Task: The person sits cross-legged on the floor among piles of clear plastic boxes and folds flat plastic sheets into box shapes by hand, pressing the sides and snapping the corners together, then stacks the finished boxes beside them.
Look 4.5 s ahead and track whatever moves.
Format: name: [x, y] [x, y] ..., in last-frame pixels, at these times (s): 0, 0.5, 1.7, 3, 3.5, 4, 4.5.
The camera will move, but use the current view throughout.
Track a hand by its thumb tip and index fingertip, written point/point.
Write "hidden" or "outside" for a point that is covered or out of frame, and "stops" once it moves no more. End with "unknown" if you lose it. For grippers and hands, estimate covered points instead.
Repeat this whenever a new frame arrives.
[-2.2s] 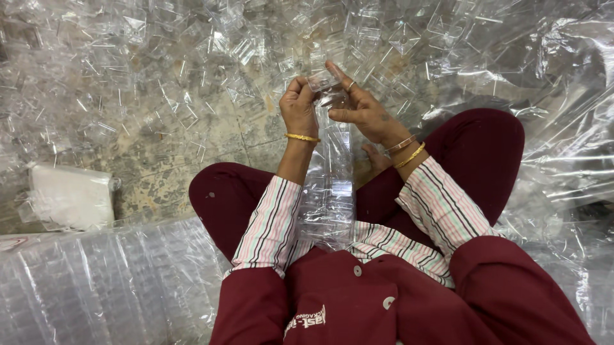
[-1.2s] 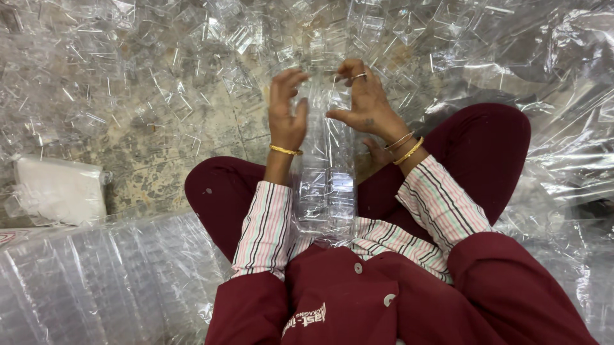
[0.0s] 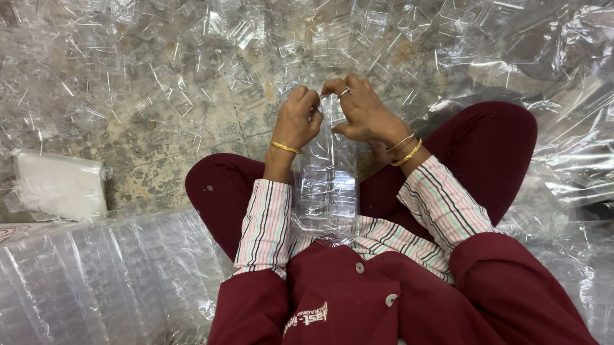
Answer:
clear plastic bag of stacked boxes: [326, 169] [326, 154] stops
short stack of clear plastic boxes: hidden hidden hidden hidden [350, 67] [331, 78] [311, 84]
left hand: [316, 109]/[315, 103] [292, 91]/[281, 54] [305, 61]/[297, 31] [322, 117]/[327, 77] [262, 86]/[236, 62] [242, 66]/[237, 48] [280, 68]/[260, 47]
right hand: [335, 132]/[327, 94] [331, 103]/[341, 68] [338, 84]/[342, 54] [323, 110]/[332, 53] [353, 71]/[348, 53] [324, 97]/[338, 65] [325, 105]/[324, 59]

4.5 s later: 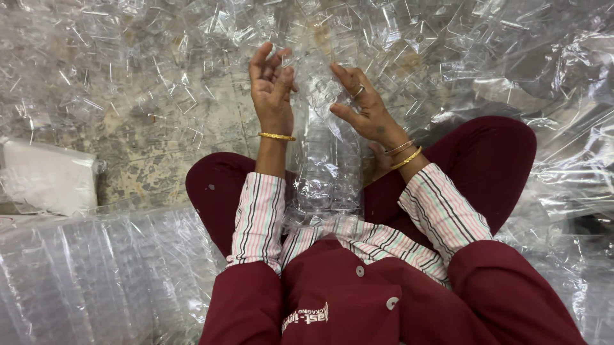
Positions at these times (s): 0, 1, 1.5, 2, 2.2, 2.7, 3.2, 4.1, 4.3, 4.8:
short stack of clear plastic boxes: [321, 88] [320, 89] [212, 93] [214, 105] stops
long stack of clear plastic boxes: hidden hidden hidden hidden hidden [401, 53] [364, 63] [337, 67] [330, 68] [311, 87]
left hand: [288, 71]/[269, 49] [327, 102]/[317, 76] [244, 79]/[208, 95] [250, 99]/[219, 115] [254, 100]/[220, 107] [306, 44]/[288, 2] [281, 58]/[279, 35] [337, 97]/[319, 68] [323, 90]/[310, 65] [300, 89]/[273, 74]
right hand: [331, 111]/[333, 65] [385, 74]/[371, 49] [378, 89]/[391, 65] [392, 87]/[389, 66] [395, 59]/[390, 44] [393, 56]/[412, 37] [355, 81]/[366, 48] [345, 83]/[349, 48] [336, 99]/[347, 50] [324, 109]/[325, 83]

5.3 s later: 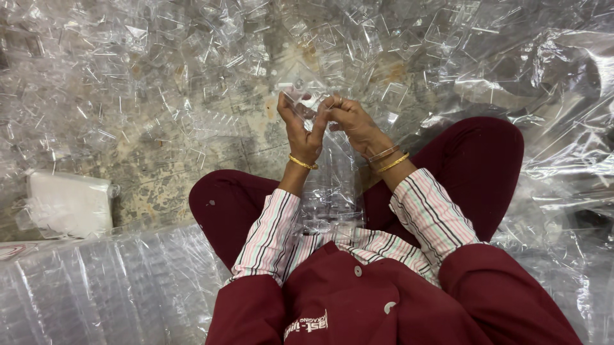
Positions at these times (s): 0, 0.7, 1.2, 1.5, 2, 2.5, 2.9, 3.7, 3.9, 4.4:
long stack of clear plastic boxes: [305, 98] [304, 97] [312, 95] [348, 73] [357, 65] [336, 77] [367, 60] [360, 67] [387, 57] [382, 51]
left hand: [325, 113]/[288, 90] [298, 103]/[274, 86] [320, 113]/[307, 92] [320, 104]/[314, 75] [315, 50]/[312, 32] [306, 58]/[313, 49] [342, 76]/[343, 42] [277, 98]/[256, 72] [325, 120]/[299, 78] [353, 121]/[312, 93]
right hand: [327, 111]/[324, 111] [322, 117]/[321, 94] [326, 113]/[336, 69] [365, 68]/[361, 53] [358, 69]/[367, 56] [347, 80]/[347, 58] [392, 60]/[392, 40] [389, 61]/[370, 40] [414, 56]/[385, 46] [412, 59]/[378, 41]

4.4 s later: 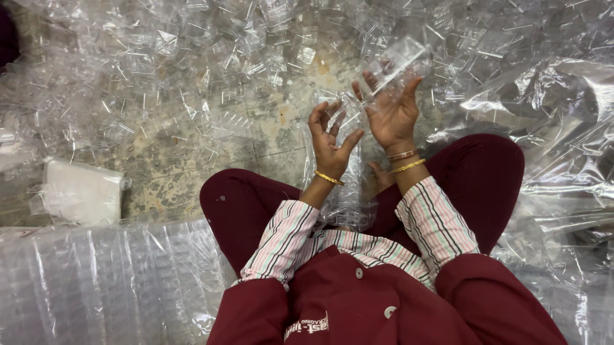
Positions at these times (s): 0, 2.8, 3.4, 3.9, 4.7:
long stack of clear plastic boxes: [393, 69] [387, 67] [379, 70] [352, 81] [372, 88]
left hand: [362, 132]/[325, 103] [0, 218]/outside [273, 70]/[275, 32] [285, 73]/[257, 52] [367, 136]/[326, 79]
right hand: [422, 78]/[390, 60] [420, 54]/[383, 61] [400, 83]/[390, 62] [356, 98]/[366, 67] [401, 85]/[370, 71]

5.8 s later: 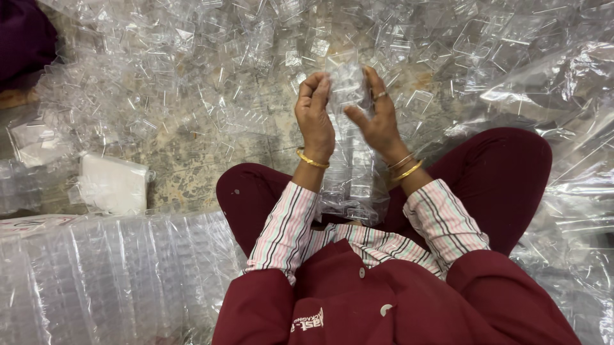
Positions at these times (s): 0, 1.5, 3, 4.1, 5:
long stack of clear plastic boxes: [347, 91] [367, 132] [369, 110] [361, 91] [332, 99]
left hand: [324, 83]/[326, 76] [348, 87]/[352, 84] [333, 98]/[311, 87] [306, 88]/[289, 66] [320, 90]/[308, 69]
right hand: [343, 112]/[366, 67] [391, 106]/[348, 113] [392, 90]/[356, 91] [382, 84]/[361, 73] [338, 119]/[344, 78]

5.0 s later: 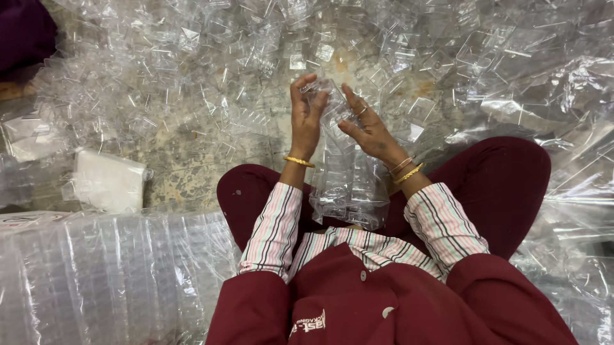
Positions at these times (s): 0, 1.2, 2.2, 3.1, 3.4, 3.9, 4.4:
clear plastic bag of stacked boxes: [349, 168] [349, 168] [349, 168] [349, 168] [349, 168] [302, 203] [237, 266]
short stack of clear plastic boxes: [247, 121] [244, 106] [207, 173] hidden hidden hidden hidden
long stack of clear plastic boxes: [336, 103] [356, 73] [277, 172] [308, 198] [243, 237] [288, 318] [271, 263]
left hand: [324, 94]/[313, 73] [269, 93]/[229, 106] [234, 252]/[153, 175] [303, 240]/[267, 212] [275, 245]/[240, 221] [283, 298]/[259, 265] [282, 306]/[265, 276]
right hand: [340, 123]/[347, 83] [380, 96]/[370, 67] [332, 192]/[337, 156] [309, 249]/[307, 326] [348, 201]/[313, 172] [301, 172]/[306, 168] [201, 225]/[212, 217]

